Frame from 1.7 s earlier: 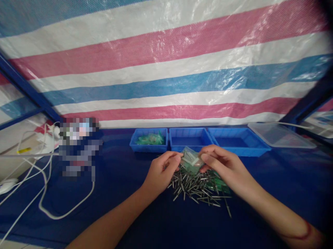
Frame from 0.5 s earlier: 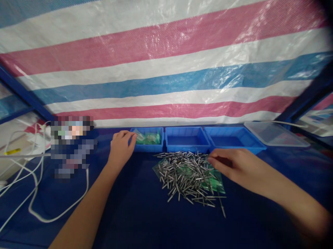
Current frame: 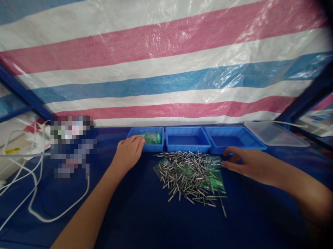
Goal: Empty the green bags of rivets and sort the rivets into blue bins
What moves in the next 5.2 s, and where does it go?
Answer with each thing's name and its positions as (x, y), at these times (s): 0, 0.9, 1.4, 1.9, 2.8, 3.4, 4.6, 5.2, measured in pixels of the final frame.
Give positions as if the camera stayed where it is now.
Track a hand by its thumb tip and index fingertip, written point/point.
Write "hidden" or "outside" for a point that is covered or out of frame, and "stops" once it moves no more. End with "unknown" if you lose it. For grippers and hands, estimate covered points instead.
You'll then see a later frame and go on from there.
small green plastic bag: (214, 166) (205, 163) (188, 163) (186, 160) (137, 130) (144, 138) stops
small green plastic bag: (215, 183) (215, 183) (215, 183) (215, 183) (215, 183) (215, 183) (197, 165) (189, 160)
left hand: (143, 141)/(146, 140) (190, 175)/(190, 168) (178, 164)/(178, 174) (177, 159)/(177, 165) (131, 131)/(132, 129) (146, 139)/(145, 140) (190, 177)/(187, 178) (181, 165)/(179, 175)
right hand: (221, 164)/(222, 161) (216, 154)/(217, 160) (196, 159)/(197, 164) (196, 158)/(193, 160) (209, 152)/(207, 143) (217, 177)/(217, 172) (200, 157)/(202, 154) (201, 157)/(200, 160)

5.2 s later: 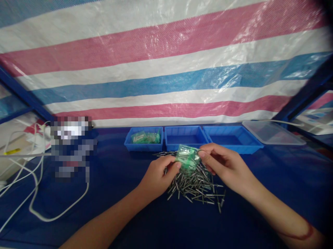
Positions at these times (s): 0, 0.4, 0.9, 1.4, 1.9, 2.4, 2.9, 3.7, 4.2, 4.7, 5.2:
small green plastic bag: (187, 158) (189, 161) (174, 147) (144, 134) (149, 138) stops
small green plastic bag: hidden hidden hidden (202, 172) (202, 172) (202, 172) (202, 172) (201, 171) (203, 172) (213, 174) (211, 162)
left hand: (180, 164)/(178, 173) (173, 158)/(180, 156) (163, 149)/(164, 145) (139, 132)/(139, 131) (158, 147)/(159, 144) (197, 205)/(200, 177) (195, 203)/(199, 176) (196, 202)/(200, 174) (195, 202)/(200, 174) (195, 202)/(199, 174) (197, 184)/(193, 170)
right hand: (199, 156)/(198, 159) (200, 154)/(197, 157) (200, 156)/(198, 157) (208, 149)/(211, 161) (215, 160)/(224, 167) (208, 170)/(210, 172) (204, 168)/(208, 171) (209, 170)/(210, 172) (206, 165)/(209, 170) (210, 158)/(214, 164) (213, 149)/(212, 144)

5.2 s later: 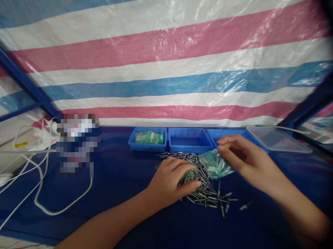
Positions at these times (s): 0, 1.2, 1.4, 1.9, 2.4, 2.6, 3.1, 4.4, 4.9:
small green plastic bag: (216, 164) (193, 160) (193, 160) (190, 155) (148, 130) (151, 136) stops
single metal rivet: hidden hidden hidden hidden hidden (271, 195) (272, 202) hidden hidden
left hand: (201, 185)/(197, 171) (185, 167)/(184, 170) (185, 166)/(184, 171) (179, 157)/(181, 161) (143, 130)/(144, 127) (149, 136)/(150, 134) (188, 177)/(186, 157) (184, 177)/(184, 166) (184, 177)/(184, 165)
right hand: (218, 151)/(217, 146) (202, 156)/(203, 162) (204, 155)/(205, 162) (206, 153)/(201, 156) (214, 149)/(209, 145) (224, 149)/(222, 150) (265, 202)/(261, 186) (192, 168)/(190, 164) (195, 167)/(191, 166)

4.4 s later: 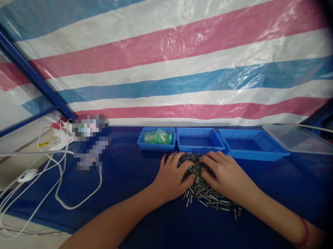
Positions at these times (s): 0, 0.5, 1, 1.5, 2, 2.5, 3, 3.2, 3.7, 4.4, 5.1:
small green plastic bag: (197, 169) (197, 169) (199, 172) (198, 170) (201, 170) (198, 169) (196, 162) (195, 160) (197, 160) (196, 159) (152, 134)
left hand: (194, 177)/(194, 166) (194, 177)/(194, 165) (194, 177)/(194, 166) (196, 177)/(195, 166) (203, 191)/(195, 165) (200, 183)/(194, 161) (188, 162)/(189, 165) (186, 159)/(187, 161) (187, 160)/(185, 167) (184, 156)/(185, 153) (142, 130)/(142, 128)
right hand: (203, 169)/(199, 165) (205, 168)/(201, 166) (207, 168)/(204, 172) (202, 169)/(200, 166) (202, 173)/(196, 165) (205, 164)/(201, 166) (204, 161)/(202, 158) (205, 159)/(204, 162) (207, 159)/(206, 163) (210, 162)/(206, 157) (214, 158)/(209, 159)

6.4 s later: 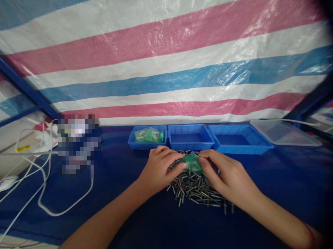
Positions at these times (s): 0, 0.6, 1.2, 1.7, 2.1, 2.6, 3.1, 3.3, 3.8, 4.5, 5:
small green plastic bag: (191, 163) (189, 160) (189, 156) (157, 130) (157, 133) (153, 134) stops
small green plastic bag: hidden hidden hidden (184, 166) (184, 166) (184, 166) (185, 165) (185, 165) (186, 164) (188, 158) (188, 157)
left hand: (185, 165)/(186, 159) (181, 161)/(180, 165) (178, 157)/(182, 156) (150, 135)/(149, 131) (154, 136)/(153, 128) (174, 162)/(176, 157) (193, 189)/(191, 164) (192, 189)/(191, 165) (184, 166)/(187, 161) (178, 158)/(180, 158) (178, 158)/(181, 155)
right hand: (202, 161)/(197, 163) (199, 160)/(199, 168) (202, 161)/(198, 162) (201, 163)/(196, 151) (195, 167)/(190, 164) (194, 172)/(188, 165) (194, 171)/(188, 164) (193, 172)/(189, 164) (195, 166)/(189, 163) (198, 160)/(197, 166) (201, 163)/(194, 156)

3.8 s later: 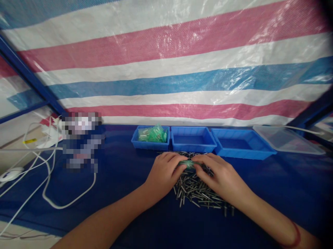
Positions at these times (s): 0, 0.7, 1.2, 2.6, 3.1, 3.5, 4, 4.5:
small green plastic bag: (188, 165) (190, 158) (191, 158) (142, 133) stops
small green plastic bag: (167, 165) (167, 165) (167, 165) (167, 165) (170, 165) (172, 164) (172, 160) (178, 150)
left hand: (186, 166)/(189, 161) (181, 158)/(183, 158) (181, 158)/(183, 155) (160, 162)/(160, 164) (161, 164)/(161, 167) (164, 162)/(165, 163) (164, 159)/(171, 151) (170, 151)/(177, 145)
right hand: (197, 166)/(191, 163) (200, 161)/(199, 167) (203, 164)/(197, 157) (199, 166)/(193, 159) (199, 167)/(192, 162) (199, 169)/(192, 164) (196, 170)/(189, 165) (189, 178)/(183, 166)

